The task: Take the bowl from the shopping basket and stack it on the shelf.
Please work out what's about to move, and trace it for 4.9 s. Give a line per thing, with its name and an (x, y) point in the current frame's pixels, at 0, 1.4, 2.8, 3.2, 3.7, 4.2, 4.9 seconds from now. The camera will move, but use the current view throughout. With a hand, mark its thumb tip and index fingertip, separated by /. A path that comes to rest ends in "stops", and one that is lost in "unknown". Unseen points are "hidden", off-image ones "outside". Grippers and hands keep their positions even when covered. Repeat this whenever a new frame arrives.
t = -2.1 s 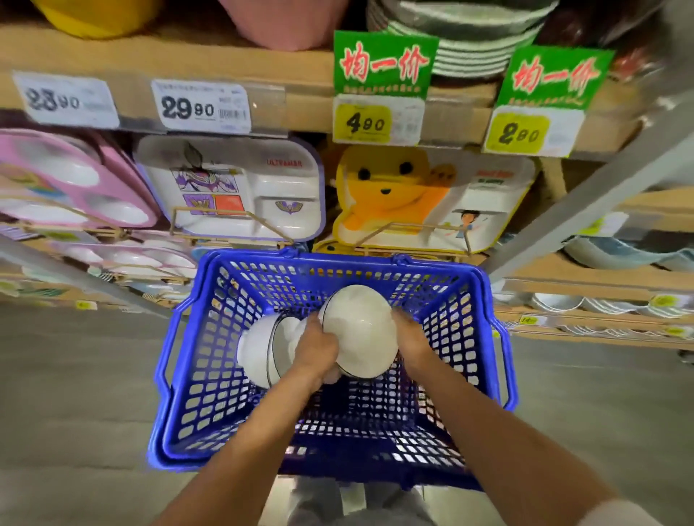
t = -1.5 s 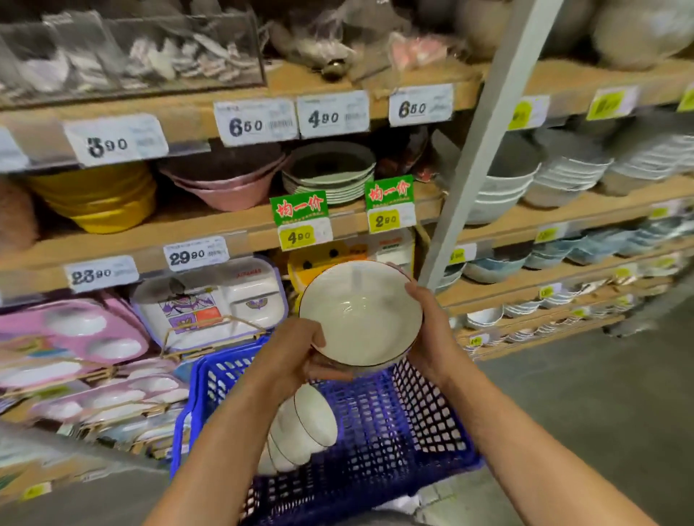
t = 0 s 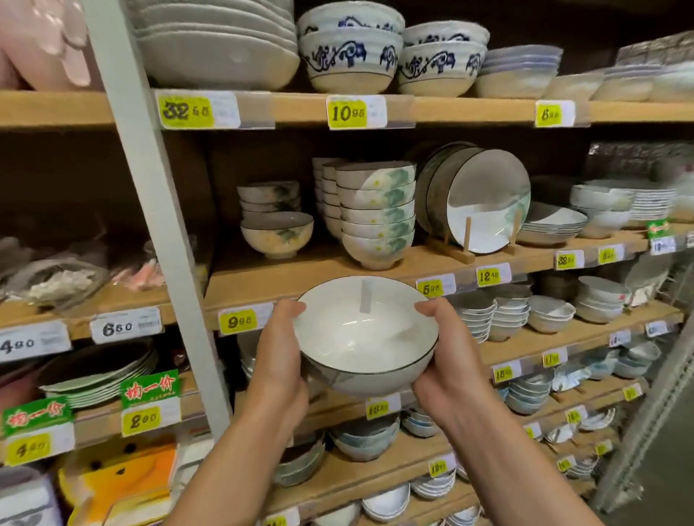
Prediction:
white floral bowl with dark rim: (365, 335) (276, 212) stops
left hand: (304, 304)/(317, 308) (251, 195)/(235, 200) (233, 218)/(230, 215) (233, 218)/(225, 212) (241, 206)/(259, 199) (163, 460)/(198, 435) outside
right hand: (410, 308)/(393, 300) (312, 189)/(302, 189) (311, 192)/(307, 200) (308, 190)/(309, 197) (322, 191)/(303, 194) (300, 351)/(285, 353) outside

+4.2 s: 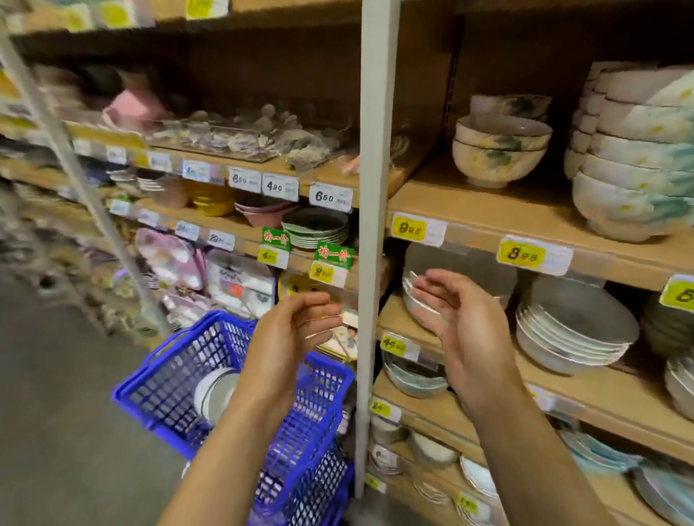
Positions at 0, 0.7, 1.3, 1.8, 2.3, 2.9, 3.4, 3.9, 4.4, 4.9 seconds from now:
white floral bowl with dark rim: (226, 399) (226, 399) (226, 399) (241, 397) (248, 408) (239, 355) (245, 322) (360, 390) (476, 343) (490, 185)
left hand: (303, 301)/(330, 299) (103, 376)/(120, 376) (180, 373)/(178, 379) (249, 368)/(249, 368) (247, 386)/(254, 386) (211, 344)/(234, 329) (219, 314)/(243, 292) (317, 348)/(364, 324) (423, 299)/(459, 278) (450, 160)/(468, 143)
right hand: (441, 281)/(424, 275) (231, 379)/(222, 381) (253, 392)/(249, 401) (237, 406)/(233, 416) (234, 427)/(238, 423) (245, 374)/(264, 357) (262, 337)/(282, 303) (416, 424)/(426, 363) (565, 352)/(555, 297) (549, 176)/(554, 140)

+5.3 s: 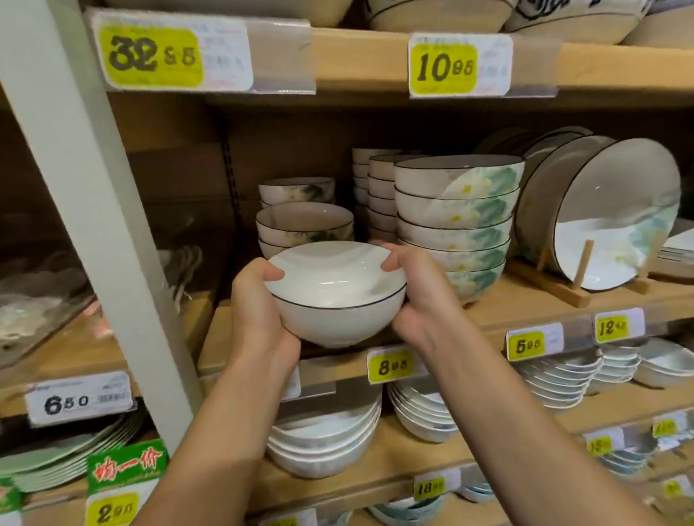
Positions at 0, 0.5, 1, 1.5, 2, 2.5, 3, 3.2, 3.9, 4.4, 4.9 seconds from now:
white floral bowl with dark rim: (335, 293) (314, 289) (314, 297) (315, 244) (307, 187) (301, 213) (306, 214) (306, 213) (308, 204) stops
left hand: (284, 274)/(299, 254) (289, 301)/(276, 257) (274, 275)/(293, 252) (285, 237)/(276, 213) (256, 155)/(254, 165) (250, 190)/(256, 197) (253, 203)/(263, 206) (249, 186)/(245, 189) (186, 429)/(244, 396) unknown
right hand: (385, 275)/(365, 245) (362, 269)/(351, 236) (367, 278)/(345, 246) (372, 225)/(365, 205) (341, 159)/(354, 155) (330, 184)/(348, 183) (328, 185)/(351, 182) (342, 184)/(360, 180) (392, 329)/(357, 330) outside outside

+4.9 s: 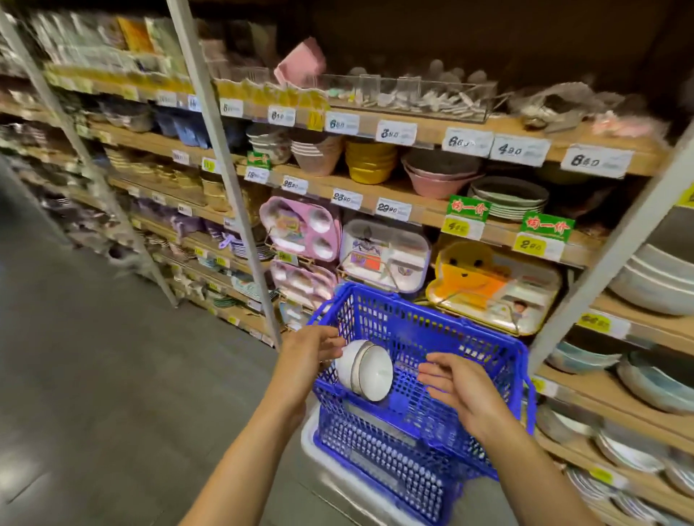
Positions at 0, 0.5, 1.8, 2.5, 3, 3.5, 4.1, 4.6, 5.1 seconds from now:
white floral bowl with dark rim: (373, 372) (373, 372) (380, 378) (423, 284) (493, 251) outside outside outside outside
left hand: (326, 332)/(341, 334) (350, 325)/(356, 333) (367, 366)/(371, 345) (390, 278)/(411, 258) (455, 208)/(475, 207) outside outside outside outside
right hand: (436, 358)/(423, 359) (410, 362)/(404, 369) (389, 392)/(391, 400) (449, 284)/(451, 277) (553, 257)/(540, 241) outside outside outside outside

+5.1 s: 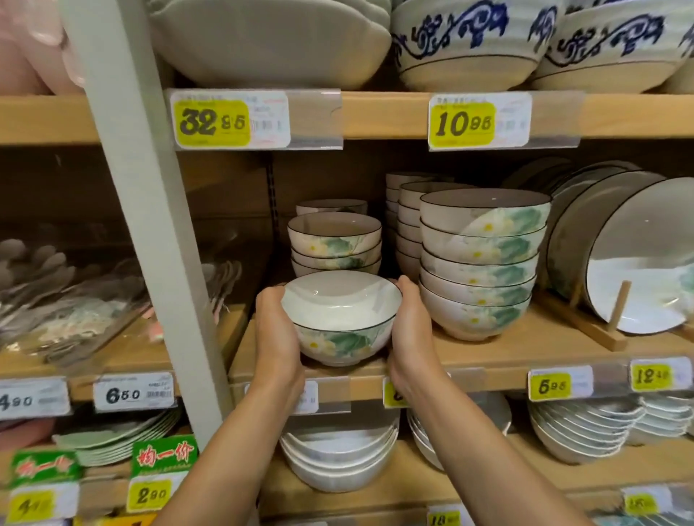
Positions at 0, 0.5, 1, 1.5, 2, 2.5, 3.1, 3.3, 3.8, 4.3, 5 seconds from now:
left hand: (286, 292)/(307, 287) (265, 290)/(284, 259) outside unknown
right hand: (396, 280)/(372, 281) (418, 290)/(417, 250) (157, 502)/(105, 508) outside outside outside outside outside outside outside unknown

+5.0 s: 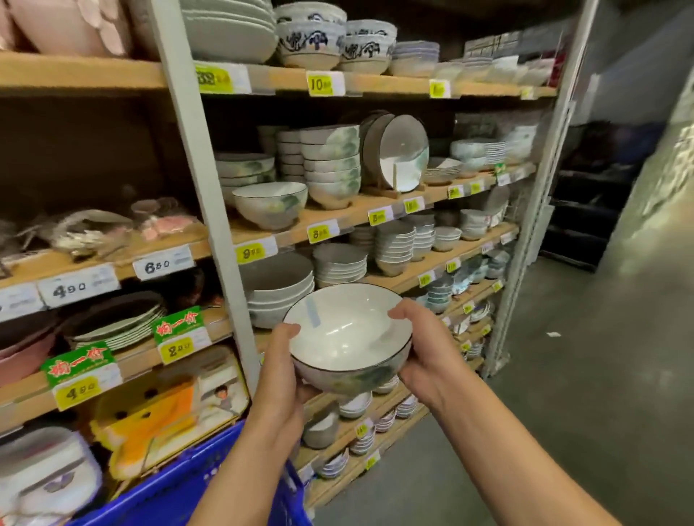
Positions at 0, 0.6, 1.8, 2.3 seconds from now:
white floral bowl with dark rim: (348, 337) (358, 247) (270, 182) (270, 187)
left hand: (298, 327)/(314, 324) (315, 234)/(327, 231) (229, 157)/(240, 171) (224, 166)/(234, 180)
right hand: (385, 318)/(373, 307) (389, 218)/(370, 218) (306, 148)/(283, 156) (308, 155)/(285, 165)

